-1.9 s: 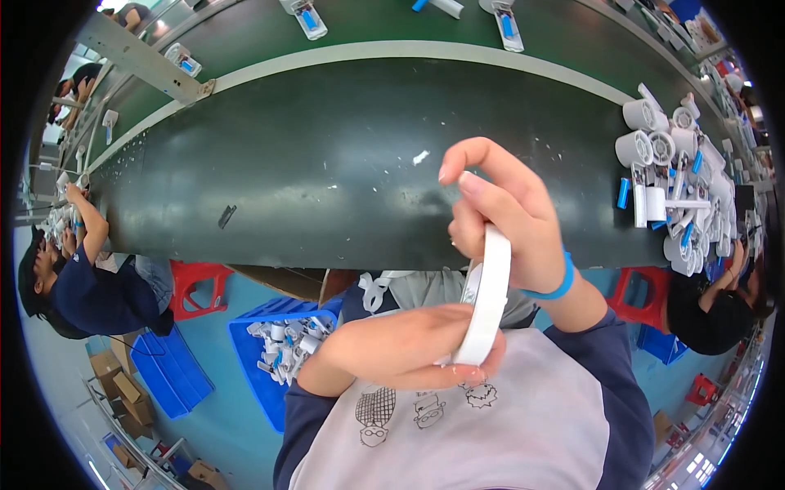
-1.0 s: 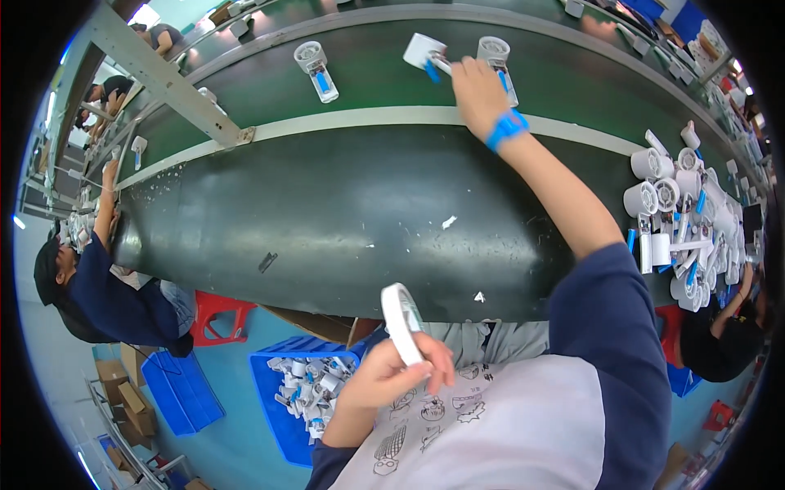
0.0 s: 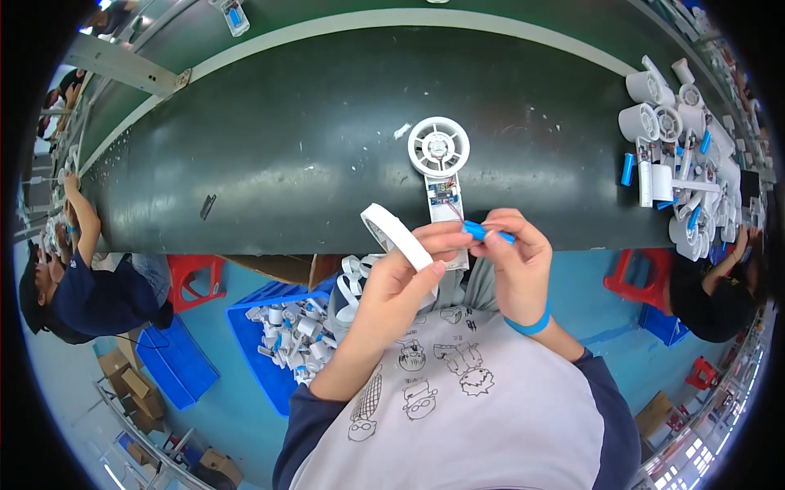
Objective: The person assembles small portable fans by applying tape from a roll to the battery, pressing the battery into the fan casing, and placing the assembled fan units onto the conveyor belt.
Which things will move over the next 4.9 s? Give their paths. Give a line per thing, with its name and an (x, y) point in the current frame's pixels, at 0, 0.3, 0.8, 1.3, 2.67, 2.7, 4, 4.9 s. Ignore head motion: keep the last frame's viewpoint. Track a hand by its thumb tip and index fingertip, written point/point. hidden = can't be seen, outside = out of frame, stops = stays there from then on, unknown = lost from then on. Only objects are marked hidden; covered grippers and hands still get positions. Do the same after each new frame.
white tape roll: (397, 243) (390, 245) (389, 253) (408, 273) (399, 293) (399, 291) (401, 279) (497, 312)
white portable fan with blue battery: (442, 178) (452, 189) (445, 190) (439, 196) (461, 198) (461, 196) outside outside
left hand: (442, 267)/(464, 239) (431, 280)/(460, 261) (424, 282)/(452, 266) (449, 311)/(464, 284) (435, 323)/(448, 297) (441, 323)/(453, 295) (441, 314)/(461, 309) (438, 411)/(541, 352)
right hand: (489, 234)/(485, 228) (495, 236)/(485, 246) (462, 289)/(453, 237) (456, 304)/(449, 239) (475, 293)/(492, 234) (480, 293)/(495, 233) outside (467, 193)/(433, 188)

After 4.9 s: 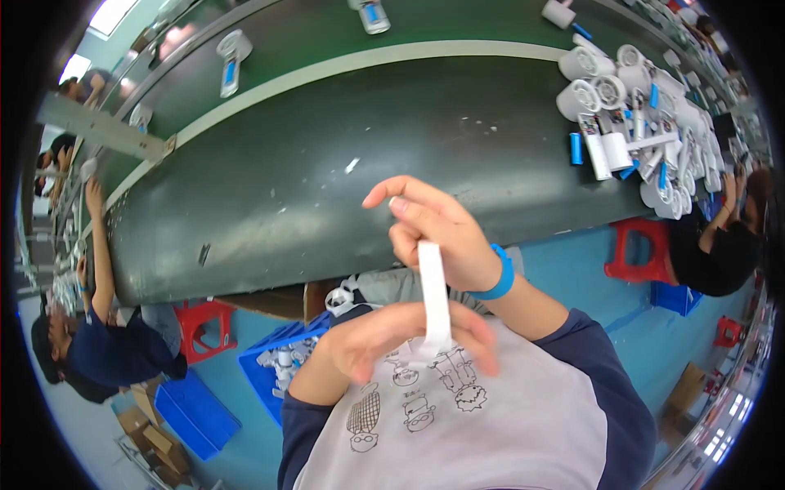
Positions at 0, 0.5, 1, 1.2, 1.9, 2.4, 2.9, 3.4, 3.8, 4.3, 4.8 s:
white tape roll: (433, 298) (419, 272) (419, 236) (409, 239) (408, 278) (414, 313) (410, 295) (404, 297) (404, 293) (391, 282) (413, 299)
white portable fan with blue battery: (586, 120) (586, 120) (468, 183) (451, 198) (428, 210) (437, 211) (442, 220) (440, 220) (435, 218) (352, 21) (293, 22)
left hand: (378, 385)/(490, 330) (417, 320)/(425, 328) (452, 257)/(469, 231) (439, 264)/(453, 239) (448, 304)/(457, 297) (445, 339)/(455, 335) (439, 315)/(456, 294) (429, 316)/(450, 300) (429, 312)/(451, 296) (422, 301)/(442, 293) (432, 378)/(440, 381)
right hand: (395, 203)/(369, 206) (590, 133)/(616, 114) (483, 215)/(497, 167) (477, 224)/(480, 175) (448, 290)/(429, 245) (446, 276)/(453, 235) (477, 296)/(461, 262) (479, 287)/(461, 263) (451, 269)/(448, 228) (350, 33)/(364, 30) (359, 201)/(329, 209)

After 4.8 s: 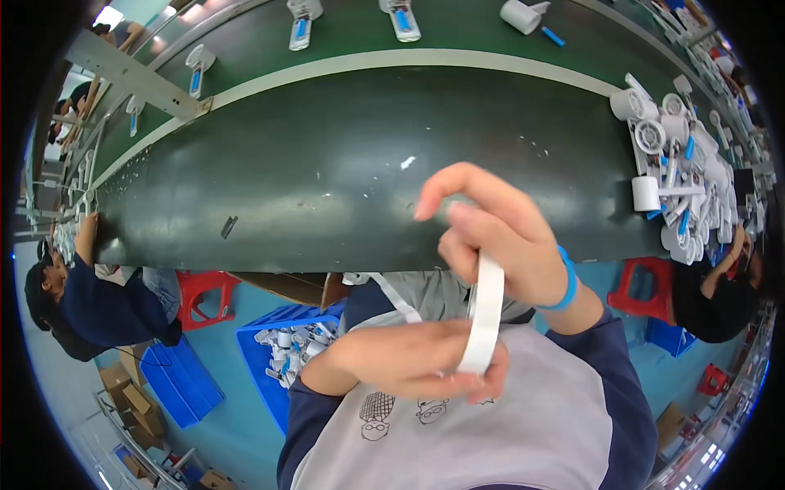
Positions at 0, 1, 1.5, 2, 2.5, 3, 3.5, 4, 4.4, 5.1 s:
white tape roll: (483, 312) (384, 293) (378, 264) (405, 271) (423, 264) (425, 271) (428, 274) (457, 300) (453, 300) (434, 304)
white portable fan with blue battery: (526, 16) (503, 23) (478, 188) (475, 193) (485, 212) (495, 228) (492, 221) (494, 219) (491, 220) (494, 228)
left hand: (478, 386)/(482, 390) (410, 337)/(420, 334) (420, 282)/(429, 260) (445, 287)/(456, 266) (453, 274)/(473, 253) (462, 288)/(481, 264) (464, 296)/(486, 273) (487, 335)/(498, 331) (481, 334)/(499, 336) (471, 334)/(477, 333)
right hand: (454, 211)/(417, 212) (503, 30)/(490, 1) (489, 181)/(495, 140) (483, 265)/(485, 247) (517, 291)/(512, 275) (494, 302)/(501, 289) (494, 304)/(496, 269) (501, 290)/(517, 236) (493, 322)/(492, 260) (466, 321)/(512, 287)

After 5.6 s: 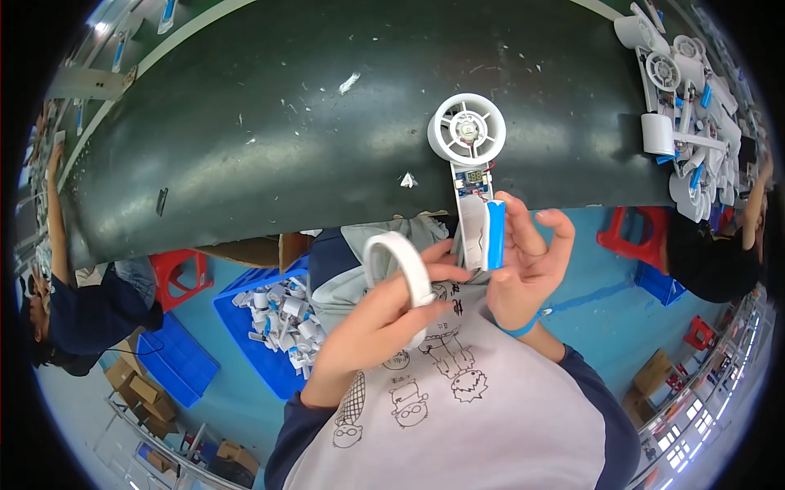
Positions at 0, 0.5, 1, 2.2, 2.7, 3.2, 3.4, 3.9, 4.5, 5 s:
white tape roll: (397, 273) (414, 264) (417, 261) (402, 265) (458, 277) (422, 257) (383, 249) (362, 203) (297, 255) (271, 273)
white portable fan with blue battery: (471, 165) (461, 170) (465, 163) hidden hidden hidden hidden hidden outside outside
white portable fan with blue battery: hidden hidden hidden hidden hidden hidden outside (484, 80) (475, 93) (475, 93)
left hand: (428, 312)/(455, 275) (441, 299)/(460, 298) (448, 290)/(470, 289) (430, 288)/(441, 291) (480, 359)/(494, 346) (420, 339)/(435, 351) (390, 312)/(410, 325) (398, 239)/(428, 230) (322, 273)/(341, 258) (289, 296)/(309, 277)
right hand: (471, 274)/(539, 222) (468, 273)/(490, 245) (468, 229)/(478, 184) (366, 207)/(343, 206) (387, 104)/(417, 179) outside outside (477, 136)/(504, 68) outside outside

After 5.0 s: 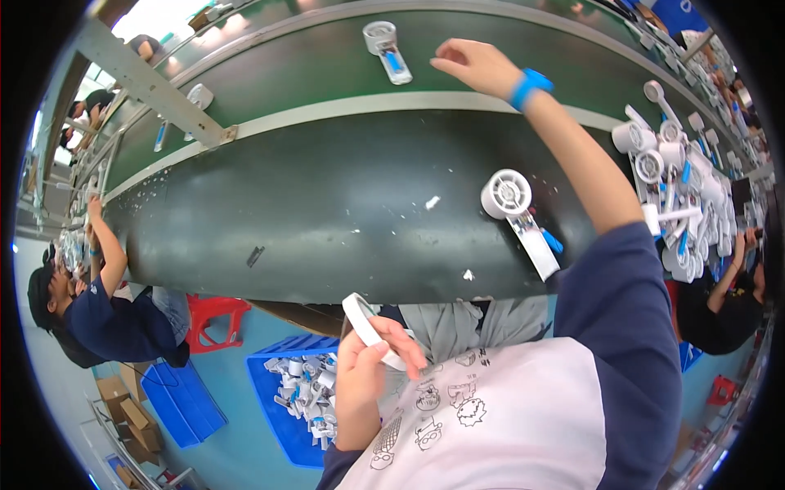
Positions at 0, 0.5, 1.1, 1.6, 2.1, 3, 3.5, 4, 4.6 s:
white tape roll: (370, 328) (472, 286) (481, 273) (474, 301) (470, 306) (461, 322) (459, 323) (458, 318) (507, 316)
white portable fan with blue battery: (518, 217) (514, 223) (521, 233) (519, 250) (513, 249) (516, 246) (515, 248) (495, 85) (474, 55)
left hand: (382, 346)/(400, 334) (498, 314)/(520, 298) (497, 302)/(520, 282) (499, 336)/(508, 324) (496, 342)/(507, 328) (494, 343)/(506, 332) (495, 340)/(507, 334) (483, 348)/(505, 347) (496, 366)/(505, 372)
right hand: (434, 61)/(445, 58) (547, 262)/(548, 239) (544, 302)/(552, 252) (518, 339)/(520, 269) (511, 328)/(508, 288) (515, 319)/(524, 284) (526, 291)/(551, 244) (490, 89)/(498, 87) (503, 238)/(468, 239)

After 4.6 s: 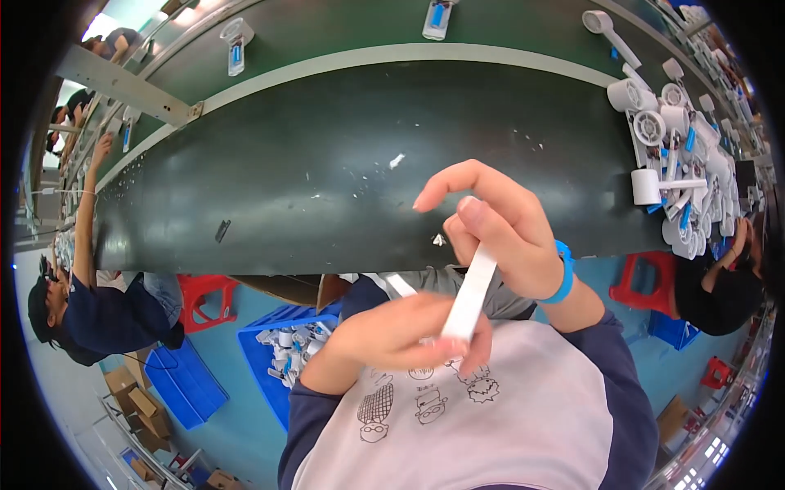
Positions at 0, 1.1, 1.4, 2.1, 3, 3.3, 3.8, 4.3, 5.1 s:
white tape roll: (471, 294) (399, 275) (392, 240) (393, 235) (392, 275) (385, 275) (372, 294) (404, 306) (391, 307)
white portable fan with blue battery: (608, 34) (594, 28) (506, 106) (442, 202) (426, 223) (419, 232) (421, 246) (424, 248) (427, 252)
left hand: (460, 351)/(475, 356) (415, 322)/(419, 312) (432, 267)/(441, 243) (437, 263)/(451, 221) (427, 310)/(450, 273) (404, 317)/(431, 293) (409, 319)/(412, 307) (438, 346)/(447, 324) (425, 343)/(437, 323)
right hand: (461, 201)/(422, 203) (595, 43)/(599, 36) (531, 140)/(529, 122) (498, 228)/(501, 217) (464, 300)/(466, 265) (449, 318)/(433, 264) (448, 321)/(435, 261) (464, 323)/(445, 245) (444, 329)/(424, 282)

